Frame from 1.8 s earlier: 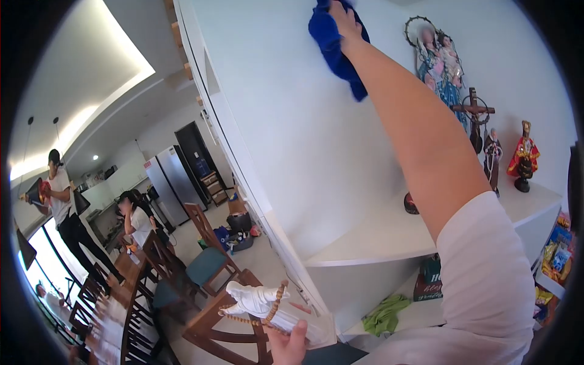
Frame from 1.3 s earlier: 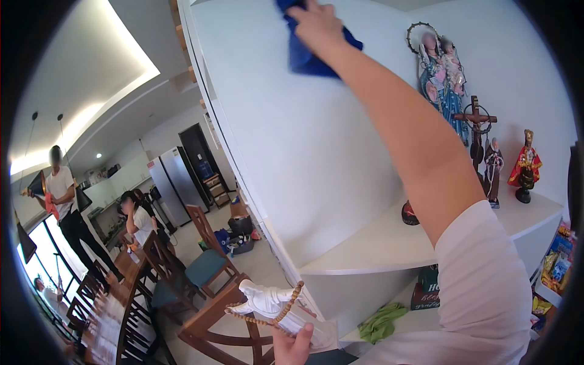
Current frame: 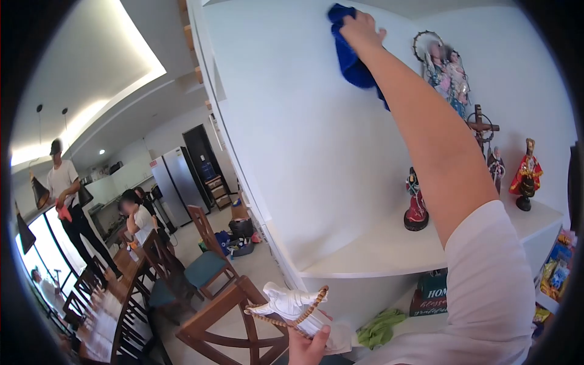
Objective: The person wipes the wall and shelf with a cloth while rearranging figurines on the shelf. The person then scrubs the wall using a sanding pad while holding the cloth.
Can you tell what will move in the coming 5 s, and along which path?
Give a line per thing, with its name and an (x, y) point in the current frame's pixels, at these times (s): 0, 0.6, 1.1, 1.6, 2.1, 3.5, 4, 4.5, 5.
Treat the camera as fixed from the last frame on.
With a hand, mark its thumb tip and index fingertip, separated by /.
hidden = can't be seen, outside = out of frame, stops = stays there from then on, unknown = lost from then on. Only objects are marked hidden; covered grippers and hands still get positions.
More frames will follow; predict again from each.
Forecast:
blue cloth: (351, 55) (303, 28) (295, 56) (356, 44) (375, 53) (334, 61) (309, 67) (266, 104) (287, 101)
white Jesus statue with rosary: (299, 312) (273, 323) (280, 318) (297, 312) (308, 308) (302, 324) (306, 321) (295, 320) (287, 329)
left hand: (322, 326)/(304, 310) (297, 333)/(285, 324) (304, 326)/(293, 318) (320, 317)/(307, 310) (334, 316)/(321, 306) (330, 332)/(309, 319) (330, 332)/(312, 316) (321, 332)/(301, 320) (320, 338)/(305, 326)
right hand: (350, 27)/(346, 18) (233, 21)/(239, 5) (268, 23)/(264, 3) (342, 19)/(347, 8) (364, 27)/(372, 22) (326, 32)/(326, 21) (290, 38)/(293, 22) (222, 76)/(234, 39) (262, 64)/(277, 32)

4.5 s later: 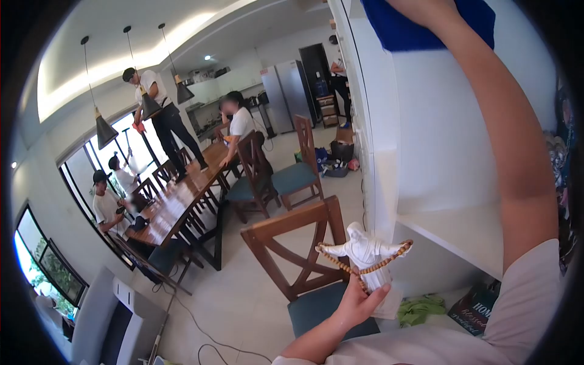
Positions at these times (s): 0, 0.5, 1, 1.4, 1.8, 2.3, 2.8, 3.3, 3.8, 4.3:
blue cloth: (415, 27) (444, 36) (480, 104) (449, 171) (450, 96) (441, 186) (431, 182) (446, 218) (491, 221) (491, 221)
white Jesus statue with rosary: (370, 263) (362, 269) (375, 259) (380, 255) (372, 247) (383, 244) (381, 241) (394, 237) (428, 227) (457, 222)
maroon-robed figurine on round black base: (515, 213) (515, 213) (515, 213) (515, 213) (515, 213) (515, 213) (515, 213) (515, 213) (521, 207) (555, 240)
left hand: (386, 287)/(375, 265) (385, 293)/(378, 274) (397, 285)/(393, 266) (397, 283)/(396, 265) (394, 269)/(390, 253) (403, 263)/(393, 238) (399, 261)/(390, 235) (410, 258)/(401, 229) (440, 246)/(433, 215) (465, 244)/(459, 209)
right hand: outside outside (459, 90)/(464, 67) (442, 188)/(432, 172) (424, 47)/(423, 13) (432, 212)/(419, 212) (416, 211)/(408, 208) (446, 234)/(445, 224) (521, 189)/(525, 169) (559, 224)/(564, 206)

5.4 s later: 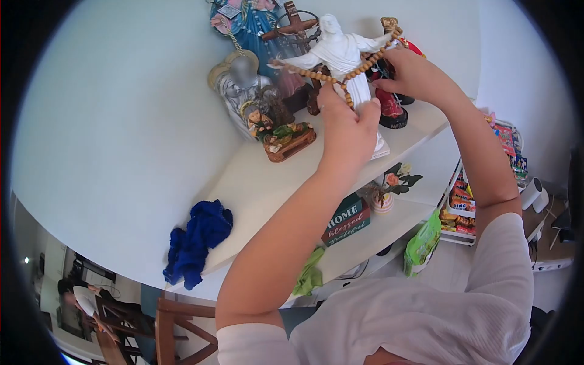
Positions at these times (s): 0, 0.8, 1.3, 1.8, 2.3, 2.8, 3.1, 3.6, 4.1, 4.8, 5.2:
blue cloth: (197, 242) (197, 242) (197, 242) (197, 242) (197, 242) (197, 242) (197, 242) (197, 242) (197, 242) (176, 207) (139, 183)
small nativity figurine with manger: (278, 128) (278, 128) (284, 129) (301, 121) (310, 117) (303, 117) stops
silver Holy Family bust: (243, 91) (243, 91) (243, 91) (243, 91) (243, 91) (243, 99) (244, 99) (234, 101) (171, 131) (59, 183) (57, 193)
left hand: (374, 100)/(340, 82) (329, 94)/(284, 83) (289, 142)/(252, 101) (303, 136)/(269, 94) (313, 125)/(278, 86) (245, 104)/(215, 106) (253, 99)/(225, 99) (237, 96)/(209, 100) (150, 122)/(141, 128) (58, 191)/(49, 198) (61, 211)/(49, 216)
right hand: (379, 83)/(379, 60) (375, 136)/(383, 125) (379, 130)/(387, 123) (378, 131)/(385, 125) (378, 131)/(384, 125) (377, 130)/(382, 123) (379, 131)/(384, 123) (379, 130)/(383, 123) (383, 133)/(386, 123) (175, 197)/(170, 183) (127, 183)/(126, 168)

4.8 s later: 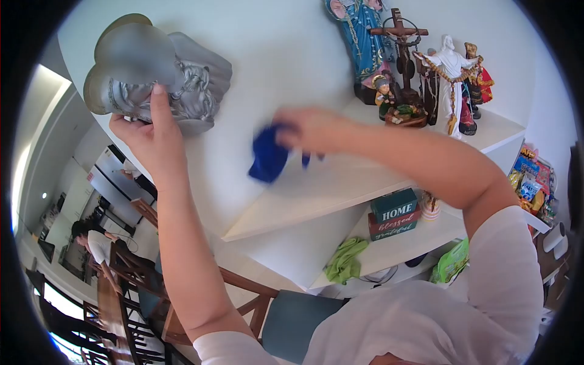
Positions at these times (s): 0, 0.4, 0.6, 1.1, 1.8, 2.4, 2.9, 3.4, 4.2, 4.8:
blue cloth: (274, 151) (240, 117) (269, 36) (156, 5) outside outside outside (302, 66) (309, 18) (329, 51)
silver Holy Family bust: (160, 78) (151, 87) (144, 95) (119, 98) (129, 104) (132, 106) (133, 100) (142, 88) stops
left hand: (157, 83)/(131, 94) (148, 107)/(119, 115) (143, 112)/(118, 116) (114, 121)/(94, 123) (127, 127)/(101, 127) (126, 131)/(108, 126) (137, 118)/(109, 125) (139, 108)/(109, 112) (135, 114)/(111, 114) (136, 116)/(111, 114)
right hand: (280, 139)/(274, 127) (230, 112)/(233, 98) (268, 29)/(268, 17) (156, 15)/outside outside outside outside (267, 63)/(294, 51) (290, 18)/(306, 6) (316, 35)/(333, 33)

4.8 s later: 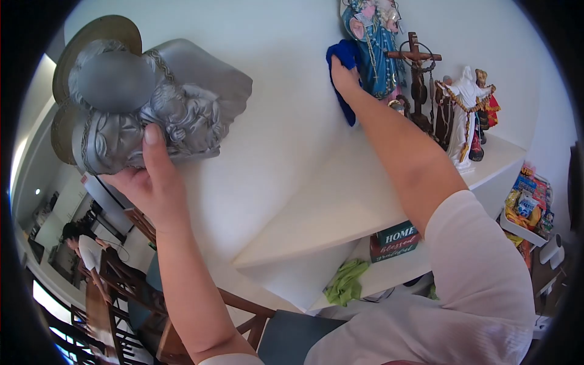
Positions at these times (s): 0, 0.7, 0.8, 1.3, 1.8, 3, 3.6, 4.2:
blue cloth: (342, 71) (330, 127) (307, 135) (289, 114) (298, 104) (319, 95) (142, 194) (340, 105)
silver Holy Family bust: (151, 99) (145, 110) (143, 114) (145, 117) (148, 112) (145, 110) (48, 244) (102, 290)
left hand: (142, 128)/(112, 121) (142, 130)/(103, 125) (139, 134)/(101, 129) (150, 131)/(109, 125) (153, 127)/(111, 119) (150, 131)/(109, 129) unknown
right hand: (331, 54)/(346, 53) (307, 131)/(314, 121) (284, 136)/(293, 123) (264, 124)/(282, 97) (269, 126)/(276, 93) (310, 84)/(309, 74) (146, 233)/(135, 223) (317, 91)/(321, 82)

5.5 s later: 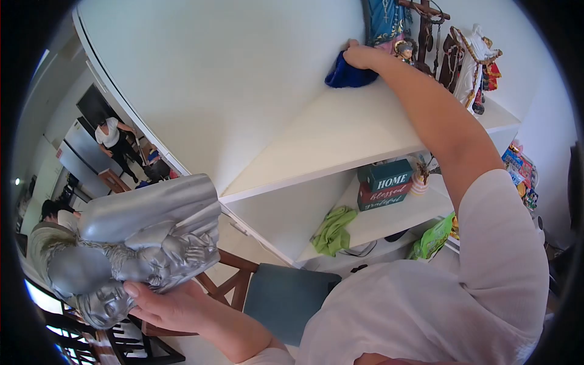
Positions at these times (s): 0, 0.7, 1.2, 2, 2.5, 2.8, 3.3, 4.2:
blue cloth: (349, 73) (345, 84) (366, 127) (362, 132) (431, 124) (431, 121) stops
silver Holy Family bust: (128, 246) (156, 230) (186, 194) (186, 140) (334, 17) (355, 31) (361, 30) (364, 32)
left hand: (118, 284)/(117, 271) (151, 259)/(127, 246) (176, 222)/(150, 211) (184, 164)/(144, 160) (339, 24)/(297, 14) (359, 33)/(329, 24) (364, 36)/(339, 23) (361, 37)/(337, 23)
right hand: (345, 58)/(348, 51) (333, 66)/(339, 56) (359, 152)/(354, 127) (358, 175)/(350, 140) (424, 155)/(427, 124) (426, 157)/(429, 126) (428, 164)/(429, 127) (430, 165)/(431, 127)

